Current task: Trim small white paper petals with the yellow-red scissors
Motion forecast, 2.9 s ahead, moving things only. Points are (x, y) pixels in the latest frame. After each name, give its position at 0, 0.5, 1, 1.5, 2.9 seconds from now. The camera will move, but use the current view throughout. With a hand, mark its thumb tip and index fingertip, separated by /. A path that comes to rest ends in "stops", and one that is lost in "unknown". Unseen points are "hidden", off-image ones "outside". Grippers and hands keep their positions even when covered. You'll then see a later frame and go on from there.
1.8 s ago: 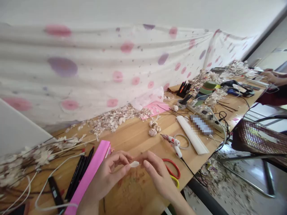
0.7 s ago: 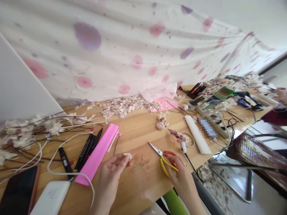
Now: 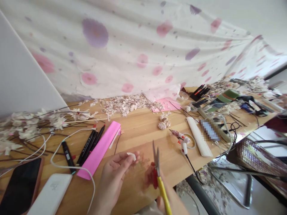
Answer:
yellow and red handled scissors: (159, 175) (145, 178) (145, 176) (147, 176) (170, 167)
right hand: (150, 206)/(144, 173) outside/(135, 164) (143, 210)/(138, 167) (136, 206)/(141, 180) (162, 173)/(162, 170)

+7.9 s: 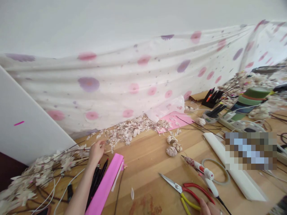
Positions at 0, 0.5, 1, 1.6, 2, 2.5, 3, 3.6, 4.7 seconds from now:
white paper petal: hidden hidden (109, 146) (122, 212) outside outside (135, 211) (136, 210) (126, 211)
left hand: (109, 143)/(107, 140) (108, 138)/(105, 135) (113, 147)/(112, 145) (116, 213)/(116, 198) outside (125, 205)/(129, 204) (136, 214)/(139, 210) (136, 214)/(138, 213) (122, 210)/(128, 210)

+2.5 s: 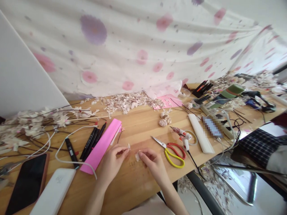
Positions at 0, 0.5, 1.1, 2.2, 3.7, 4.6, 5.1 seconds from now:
yellow and red handled scissors: (167, 149) (167, 149) (167, 149) hidden (149, 171) (154, 177) (155, 176)
white paper petal: (137, 157) (137, 153) (136, 153) (134, 150) (135, 152) (138, 159) (138, 160)
left hand: (129, 150)/(130, 150) (138, 154)/(138, 154) (138, 154)/(137, 155) (133, 148)/(134, 150) (135, 150)/(136, 153) (141, 156)/(136, 160) (141, 156)/(137, 159)

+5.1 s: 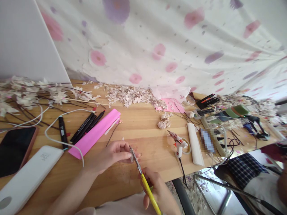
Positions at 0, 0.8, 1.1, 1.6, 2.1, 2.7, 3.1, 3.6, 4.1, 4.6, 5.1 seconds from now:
yellow and red handled scissors: (143, 176) (146, 155) (145, 155) (145, 155) (143, 154) (134, 171) (134, 171) (133, 171) (135, 171) (136, 176) (136, 175)
white paper petal: (132, 157) (129, 157) (128, 157) (127, 156) (131, 160) (125, 145) (129, 146) (128, 148) (129, 150) (130, 154) (130, 155)
left hand: (137, 154)/(130, 155) (128, 154)/(128, 158) (126, 153)/(125, 159) (124, 152)/(127, 156) (129, 159)/(130, 162) (123, 145)/(121, 148) (129, 146)/(128, 147) (129, 147)/(129, 149) (129, 149)/(128, 152) (129, 155)/(128, 158) (131, 156)/(129, 159)
right hand: (136, 198)/(144, 186) (128, 159)/(136, 159) (126, 159)/(135, 157) (128, 158)/(134, 158) (131, 161)/(134, 159) (127, 194)/(127, 173) (125, 193)/(124, 163) (128, 193)/(126, 167) (121, 189)/(133, 177) (137, 209)/(129, 178) (137, 206)/(132, 179)

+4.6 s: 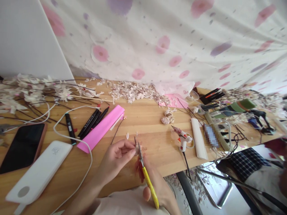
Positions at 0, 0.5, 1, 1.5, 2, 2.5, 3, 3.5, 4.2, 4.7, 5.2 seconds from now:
yellow and red handled scissors: (144, 168) (144, 167) (144, 168) (139, 165) (138, 164) (140, 163) (178, 153) stops
white paper petal: (137, 148) (138, 149) (136, 150) (134, 142) (133, 140) (132, 141) (122, 141) hidden hidden hidden hidden
left hand: (137, 149)/(136, 152) (138, 150)/(136, 152) (137, 149)/(134, 152) (135, 140)/(132, 141) (135, 140)/(133, 142) (134, 139)/(132, 142) (123, 141)/(120, 140) (125, 137)/(123, 135) (145, 147)/(145, 133) (125, 133)/(121, 132) (125, 135)/(124, 137)
right hand: (147, 197)/(136, 171) (146, 195)/(138, 172) (149, 197)/(142, 177) (138, 189)/(131, 168) (137, 190)/(132, 168) (132, 187)/(139, 171) (200, 160)/(164, 155) (193, 152)/(172, 156) (190, 155)/(173, 158) (187, 155)/(172, 158) (185, 155)/(171, 158)

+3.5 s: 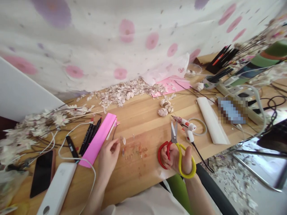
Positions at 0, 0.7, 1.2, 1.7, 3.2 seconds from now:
white paper petal: (124, 141) (124, 141) (124, 141) (124, 143) (117, 134)
left hand: (119, 144)/(120, 142) (145, 148)/(140, 134) (121, 139)/(117, 139) (121, 141)/(122, 143) (112, 137)/(115, 133)
right hand: (193, 145)/(169, 154) (190, 150)/(172, 157) (184, 151)/(170, 156) (183, 151)/(169, 156) (181, 148)/(166, 155)

